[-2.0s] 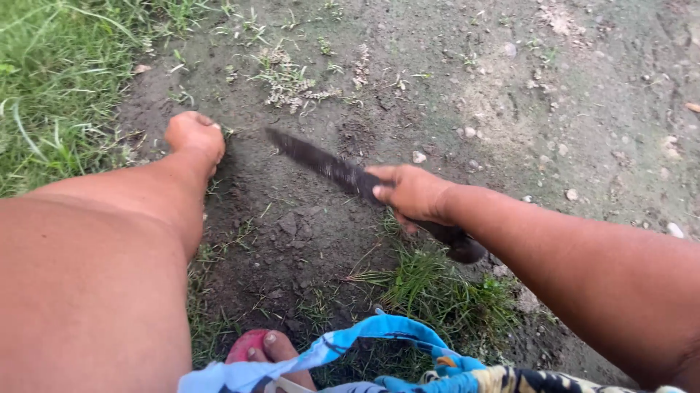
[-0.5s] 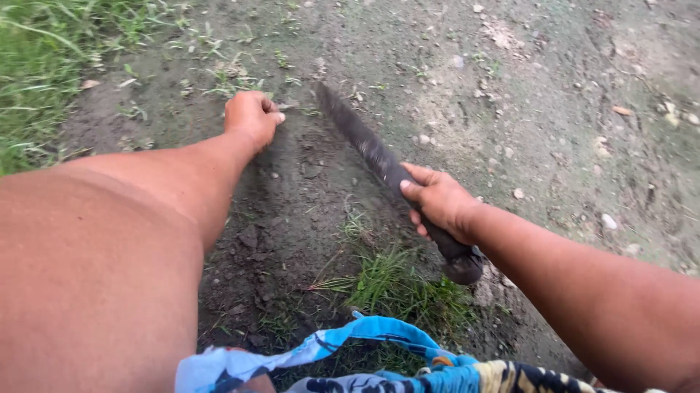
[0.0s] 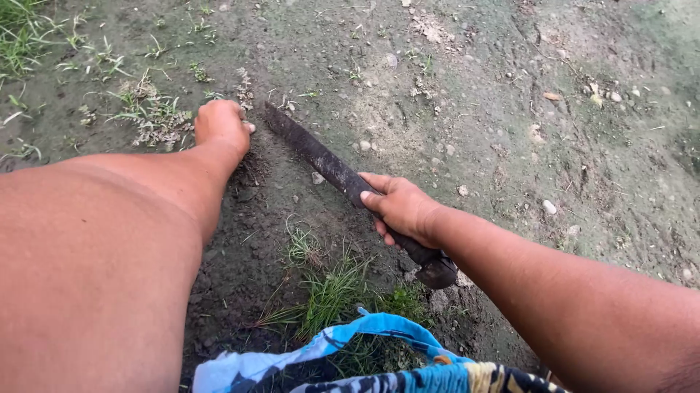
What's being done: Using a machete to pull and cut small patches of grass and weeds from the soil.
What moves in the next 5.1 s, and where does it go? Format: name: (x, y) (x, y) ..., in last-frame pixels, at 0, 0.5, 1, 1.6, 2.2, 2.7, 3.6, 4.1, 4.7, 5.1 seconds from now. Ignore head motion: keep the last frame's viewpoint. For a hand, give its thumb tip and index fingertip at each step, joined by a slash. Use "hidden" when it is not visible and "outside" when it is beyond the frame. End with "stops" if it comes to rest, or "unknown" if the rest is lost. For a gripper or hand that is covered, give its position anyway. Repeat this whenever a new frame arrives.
left hand: (249, 128)/(243, 120) (236, 121)/(226, 122) (229, 121)/(224, 124) (223, 120)/(214, 121) (254, 148)/(261, 145) (269, 111)/(260, 107) (272, 98)/(265, 96) (299, 90)/(294, 89) (286, 89)/(283, 86) (279, 80)/(284, 78)
right hand: (363, 199)/(355, 178) (353, 204)/(342, 183) (355, 188)/(344, 166) (343, 205)/(328, 185) (375, 196)/(365, 169) (390, 204)/(381, 170) (391, 186)/(382, 154) (403, 172)/(399, 138) stops

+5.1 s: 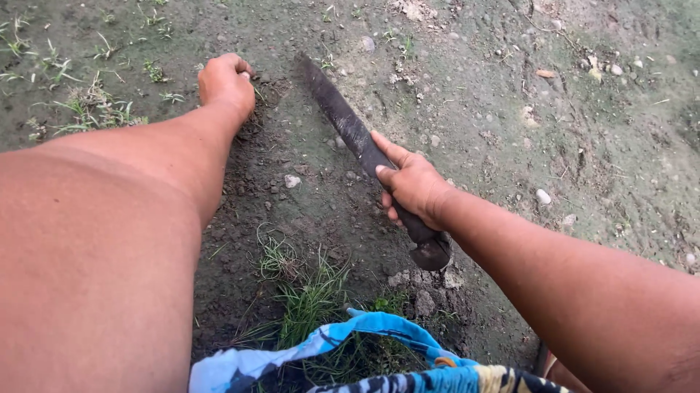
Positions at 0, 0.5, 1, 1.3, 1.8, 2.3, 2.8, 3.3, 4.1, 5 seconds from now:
left hand: (244, 76)/(249, 73) (233, 77)/(231, 78) (176, 112)/(175, 110) (168, 114)/(165, 111) (175, 108)/(178, 101) (223, 111)/(207, 93) (182, 107)/(173, 109) (164, 88)/(160, 95) (188, 92)/(179, 91) (182, 85)/(153, 69)
right hand: (376, 173)/(371, 135) (374, 194)/(359, 151) (300, 188)/(301, 146) (323, 176)/(316, 135) (333, 173)/(315, 143) (345, 149)/(322, 123) (356, 117)/(324, 98) (341, 61)/(307, 38) (327, 75)/(296, 55) (322, 70)/(289, 54)

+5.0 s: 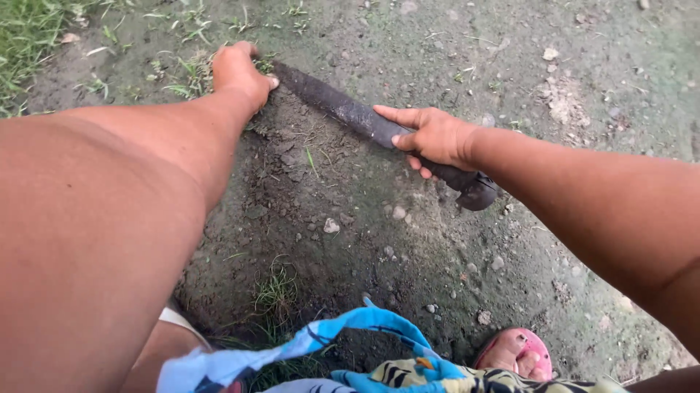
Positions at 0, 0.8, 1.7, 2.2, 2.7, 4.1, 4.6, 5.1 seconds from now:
pale leafy weed clump: (199, 74) (199, 74) (199, 74) (199, 74) (199, 74) (199, 74) (215, 75) (206, 68)
left hand: (274, 81)/(257, 58) (233, 50)/(230, 48) (241, 118)/(238, 115) (188, 105)/(180, 91) (213, 133)/(209, 128) (193, 110)/(196, 111) (232, 93)/(215, 70) (212, 86)/(207, 89)
right hand: (396, 142)/(376, 107) (384, 139)/(373, 96) (392, 148)/(373, 109) (381, 166)/(357, 132) (385, 163)/(363, 128) (351, 166)/(338, 125) (354, 156)/(341, 116) (349, 164)/(329, 127)

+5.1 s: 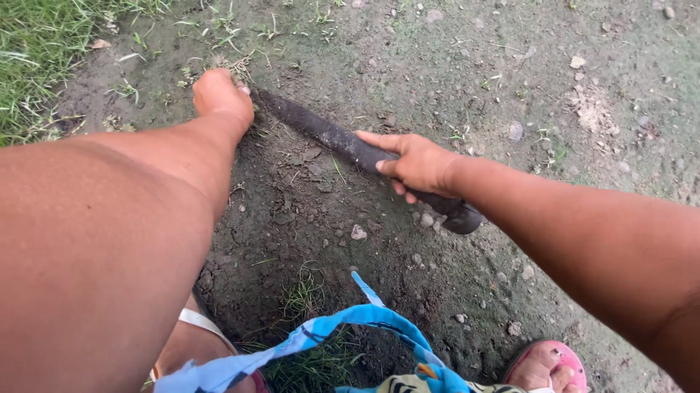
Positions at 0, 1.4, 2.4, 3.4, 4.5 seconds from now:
pale leafy weed clump: (232, 74) (222, 100) (219, 103) (194, 135) (197, 152)
left hand: (239, 91)/(234, 94) (236, 114)/(224, 119) (232, 116)/(222, 119) (186, 107)/(195, 111) (179, 126)/(178, 127)
right hand: (378, 170)/(358, 133) (380, 153)/(367, 113) (377, 161)/(360, 122) (375, 156)/(352, 117) (368, 190)/(341, 159)

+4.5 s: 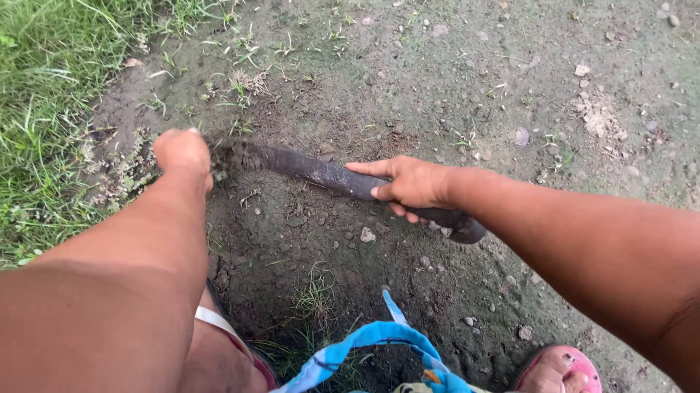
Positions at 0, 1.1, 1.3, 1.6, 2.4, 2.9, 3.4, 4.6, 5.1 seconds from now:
left hand: (198, 134)/(196, 135) (276, 135)/(269, 133) (220, 149)/(207, 146) (264, 117)/(258, 119) (218, 87)/(216, 88) (314, 124)/(314, 124) (279, 96)/(276, 88) (248, 43)/(258, 50) (287, 57)/(284, 39)
right hand: (372, 194)/(347, 165) (393, 166)/(377, 129) (393, 162)/(376, 125) (380, 152)/(366, 113) (369, 127)/(361, 88) (390, 127)/(390, 88) (405, 161)/(395, 126) (363, 126)/(364, 92) (357, 132)/(352, 100)

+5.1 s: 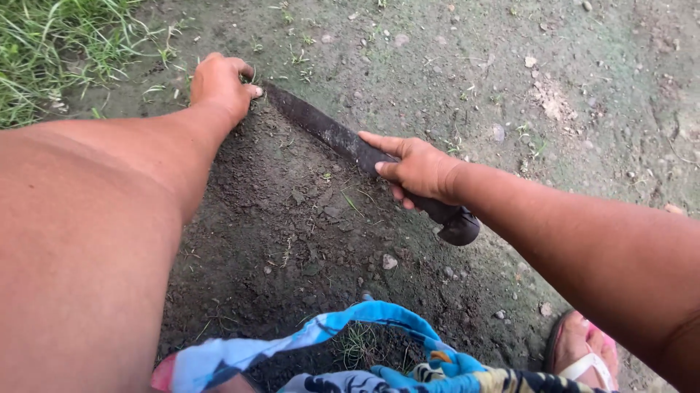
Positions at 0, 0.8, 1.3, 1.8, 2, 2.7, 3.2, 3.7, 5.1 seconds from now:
left hand: (257, 94)/(249, 74) (248, 89)/(240, 74) (241, 84)/(238, 80) (184, 89)/(189, 84) (178, 93)/(179, 89) (194, 82)/(183, 76) (189, 85)/(185, 87) (181, 84)/(178, 84) (192, 103)/(180, 106)
right hand: (377, 171)/(358, 135) (380, 157)/(368, 117) (381, 170)/(364, 131) (347, 140)/(334, 102) (319, 133)/(310, 106) (340, 103)/(317, 68) (341, 108)/(311, 84) (338, 79)/(315, 44) (343, 130)/(312, 103)

